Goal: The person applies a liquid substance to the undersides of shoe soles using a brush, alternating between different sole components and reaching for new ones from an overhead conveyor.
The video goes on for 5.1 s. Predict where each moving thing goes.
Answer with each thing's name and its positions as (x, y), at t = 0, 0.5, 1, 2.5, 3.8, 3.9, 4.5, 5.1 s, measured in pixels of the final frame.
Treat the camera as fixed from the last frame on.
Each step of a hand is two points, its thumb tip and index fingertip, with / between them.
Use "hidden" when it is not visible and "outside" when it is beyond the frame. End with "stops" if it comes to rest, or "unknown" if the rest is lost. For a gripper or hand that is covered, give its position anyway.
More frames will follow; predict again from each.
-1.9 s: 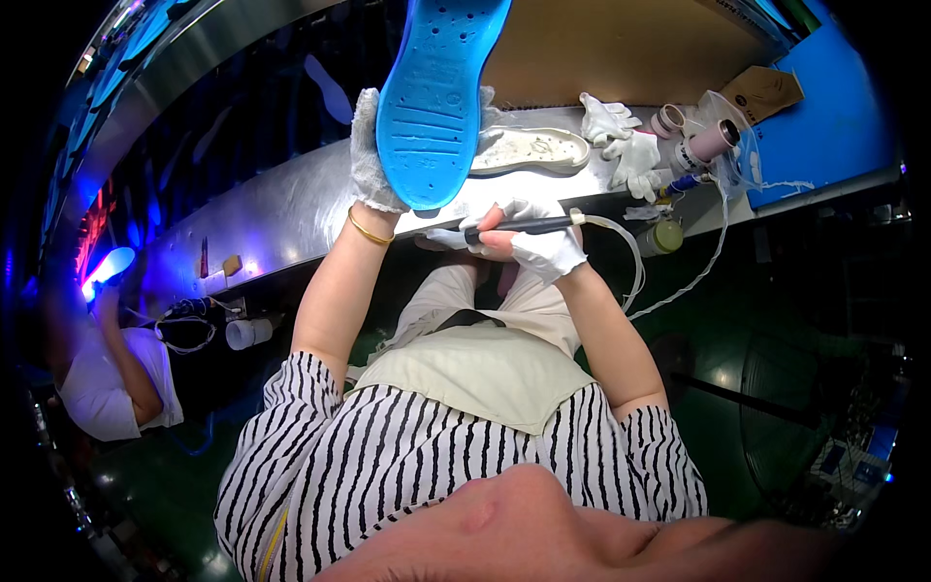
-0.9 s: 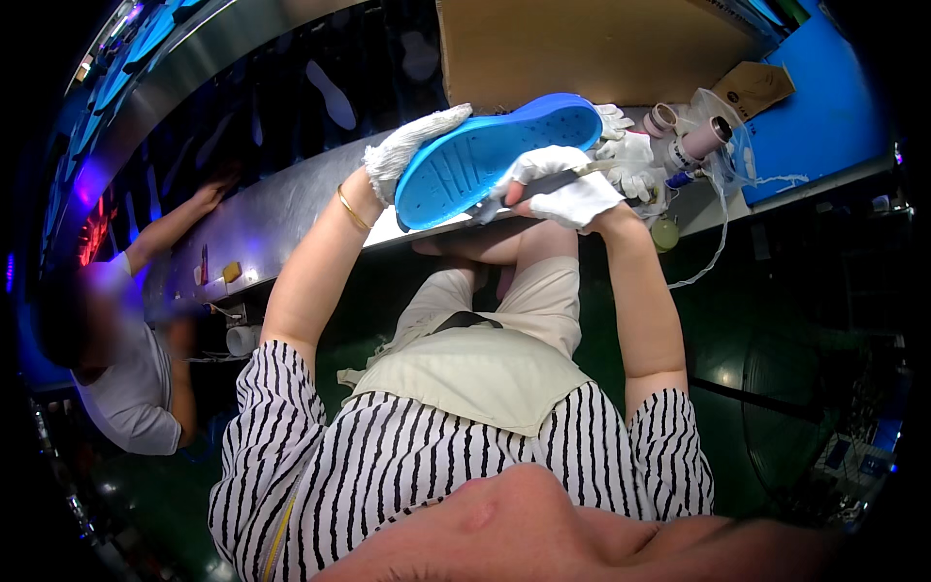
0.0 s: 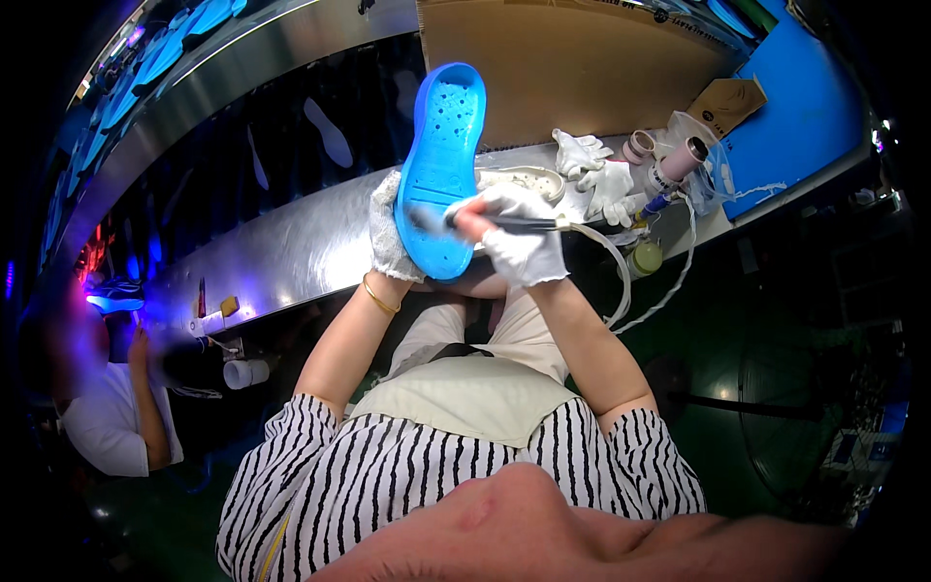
black glue brush with feed tube: (495, 223) (538, 131) (508, 186) (529, 216) (477, 272) (483, 273) (475, 275) (470, 257)
blue shoe sole: (441, 167) (464, 180) (435, 129) hidden hidden hidden hidden hidden
blue shoe sole: hidden hidden hidden (371, 283) (431, 262) (432, 269) (406, 198) (375, 159)
left hand: (396, 178)/(440, 169) (407, 172)/(478, 168) (386, 126)/(437, 124) (309, 129)/(335, 174) (367, 209)/(434, 202) (369, 216)/(438, 210) (345, 202)/(434, 170) (293, 190)/(409, 122)
right hand: (460, 225)/(465, 219) (518, 124)/(523, 118) (502, 184)/(495, 178) (507, 217)/(519, 205) (451, 278)/(460, 264) (460, 277)/(468, 266) (459, 279)/(461, 266) (459, 265)/(463, 250)

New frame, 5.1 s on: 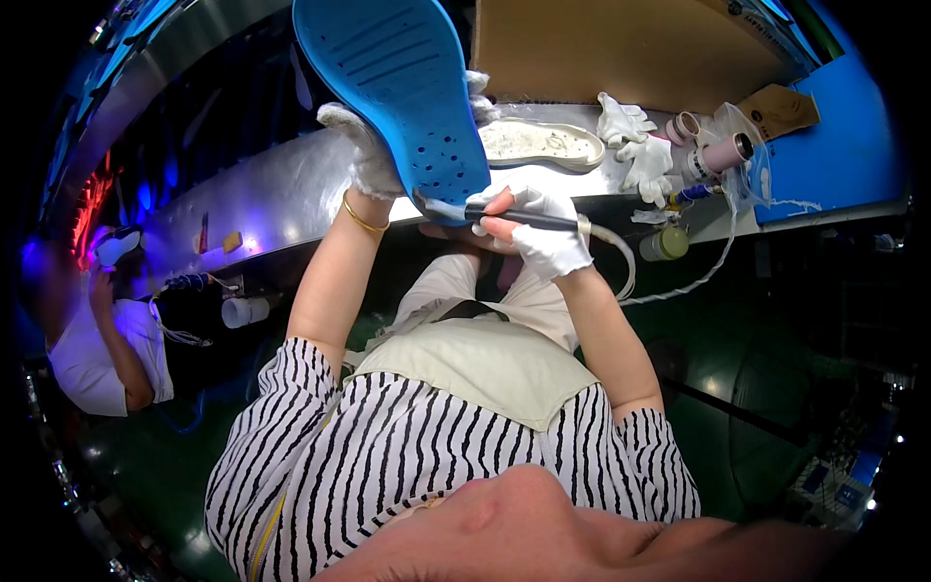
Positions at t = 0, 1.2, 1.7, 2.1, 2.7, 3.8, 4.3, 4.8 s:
black glue brush with feed tube: (503, 215) (522, 191) (566, 156) (564, 155) (515, 205) (516, 215) (535, 191) (536, 191)
blue shoe sole: (410, 95) (470, 125) (404, 62) (467, 193) (468, 174) (467, 93) (471, 84) (476, 74)
left hand: (310, 121)/(454, 59) (475, 65)/(488, 92) (344, 40)/(419, 32) (440, 144)/(493, 146) (417, 125)/(479, 122) (390, 111)/(475, 85) unknown
right hand: (490, 222)/(497, 207) (512, 205)/(507, 193) (544, 169)/(554, 154) (536, 154)/(550, 145) (491, 205)/(500, 186) (487, 220)/(497, 206) (510, 205)/(514, 191) (518, 201)/(523, 188)

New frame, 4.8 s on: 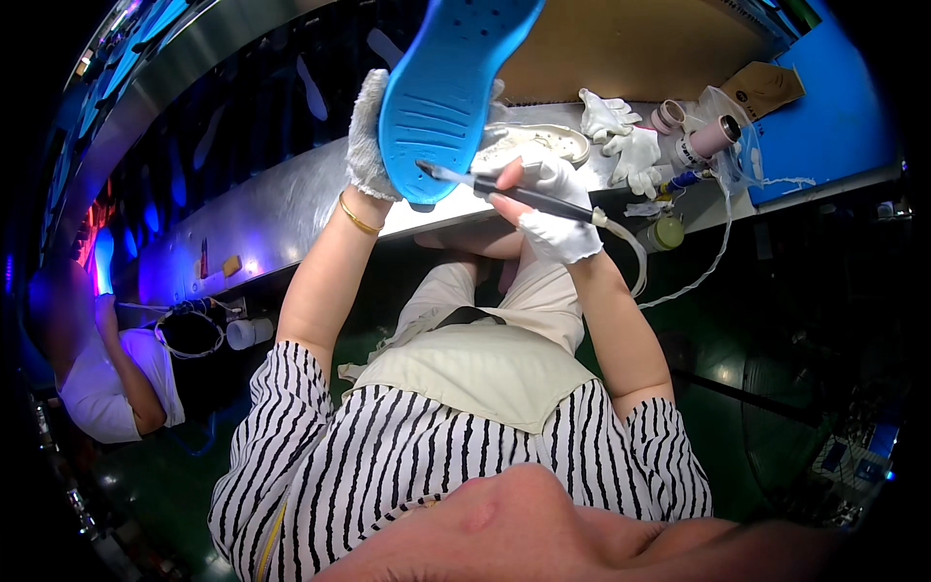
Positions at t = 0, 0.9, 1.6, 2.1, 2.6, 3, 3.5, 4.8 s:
black glue brush with feed tube: (512, 194) (537, 172) (504, 208) (530, 145) (555, 75) (554, 103) (605, 145) (546, 145)
blue shoe sole: (444, 84) (496, 152) (455, 113) (468, 127) (485, 131) (472, 98) outside outside
left hand: (370, 72)/(464, 65) (481, 101)/(497, 127) (401, 107)/(472, 105) (418, 127)/(463, 122) (429, 115)/(497, 118) (416, 80)/(478, 86) outside outside
right hand: (496, 205)/(499, 192) (519, 199)/(514, 188) (474, 212)/(474, 199) (495, 148)/(502, 136) (531, 78)/(538, 69) (532, 113)/(534, 99) (579, 145)/(585, 127) (525, 153)/(529, 132)

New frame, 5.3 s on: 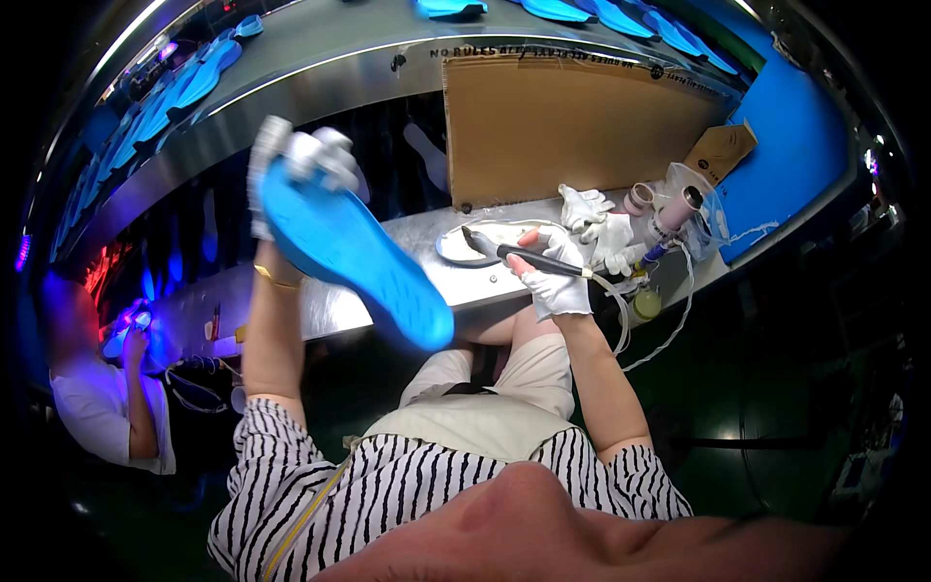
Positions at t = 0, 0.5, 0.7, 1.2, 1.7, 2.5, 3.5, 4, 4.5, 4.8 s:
black glue brush with feed tube: (527, 256) (514, 240) (499, 246) (482, 286) (499, 311) (488, 299) (491, 296) (494, 257) (512, 254) (521, 238)
blue shoe sole: (354, 253) (464, 306) (474, 297) (451, 297) (455, 312) (393, 223) (461, 218) (449, 223) (402, 235) (468, 289)
left hand: (269, 132)/(296, 170) (398, 247)/(465, 238) (414, 248)/(467, 235) (395, 248)/(447, 243) (403, 284)/(458, 287) (324, 243)/(417, 186) (440, 188)/(466, 195) (448, 170)/(462, 189) (370, 205)/(416, 212) (436, 255)/(480, 254)
right hand: (509, 261)/(521, 244) (492, 242)/(505, 229) (477, 245)/(489, 237) (464, 290)/(472, 272) (479, 318)/(482, 306) (472, 304)/(475, 293) (477, 311)/(475, 305) (487, 273)/(485, 267) (495, 263)/(502, 246) (496, 242)/(508, 230)

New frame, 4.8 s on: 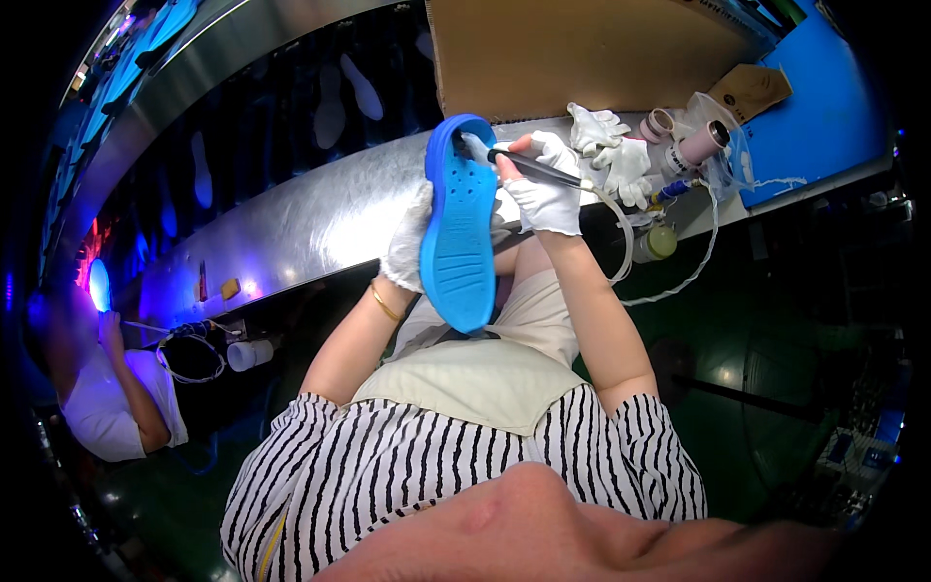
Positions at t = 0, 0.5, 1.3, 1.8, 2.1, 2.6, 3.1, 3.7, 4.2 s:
black glue brush with feed tube: (524, 162) (494, 211) (518, 184) (475, 238) (479, 231) (502, 223) (515, 202) (550, 185) (514, 198)
blue shoe sole: (460, 223) (450, 202) (450, 150) (417, 110) (410, 107) (429, 99) (495, 153) (488, 155) (459, 138)
left hand: (421, 184)/(475, 180) (399, 167)/(459, 158) (366, 162)/(448, 139) (340, 137)/(431, 93) (325, 131)/(423, 85) (354, 93)/(453, 77) (460, 102)/(483, 126) (459, 103)/(486, 135) (410, 134)/(467, 131)
right hand: (493, 166)/(507, 153) (469, 211)/(475, 183) (492, 194)/(500, 179) (454, 242)/(461, 227) (461, 239)/(465, 224) (480, 235)/(482, 220) (493, 226)/(485, 215) (527, 205)/(524, 193) (490, 201)/(496, 192)

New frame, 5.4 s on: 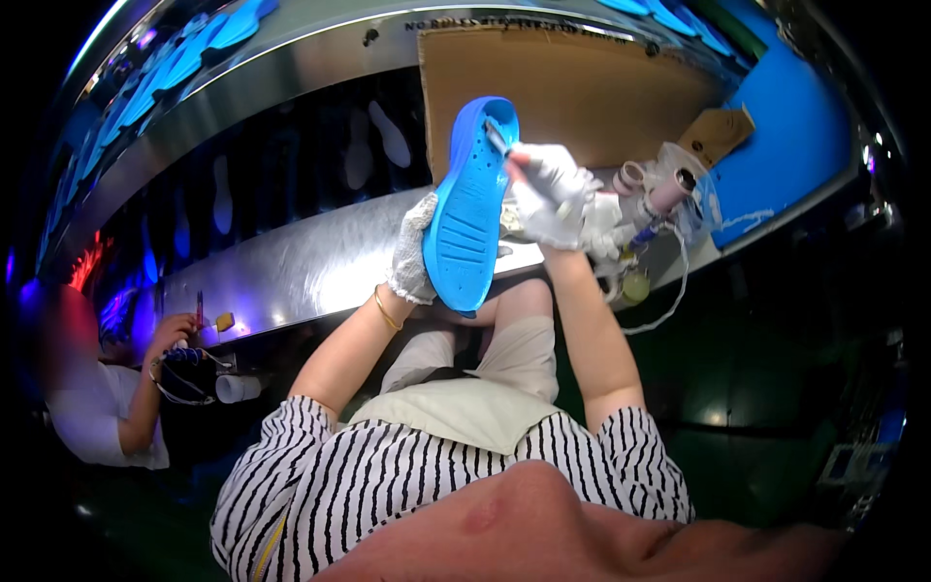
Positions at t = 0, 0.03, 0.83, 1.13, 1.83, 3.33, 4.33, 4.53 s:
black glue brush with feed tube: (527, 169) (519, 180) (569, 220) (544, 218) (542, 218) (536, 218) (542, 251) (514, 246)
blue shoe sole: (470, 204) (470, 200) outside outside outside outside outside hidden
blue shoe sole: hidden hidden (234, 36) (234, 36) (234, 36) (234, 36) (397, 311) (414, 300)
left hand: (429, 193)/(478, 193) (429, 188)/(479, 189) (344, 27)/(366, 11) (342, 146)/(329, 138) (384, 140)/(358, 114) (329, 41)/(312, 37) (335, 218)/(407, 216) (350, 231)/(423, 221)
right hand: (510, 170)/(519, 161) (505, 179)/(514, 169) (558, 221)/(565, 208) (531, 220)/(539, 206) (532, 222)/(539, 212) (523, 216)/(529, 204) (526, 251)/(540, 237) (497, 252)/(510, 234)

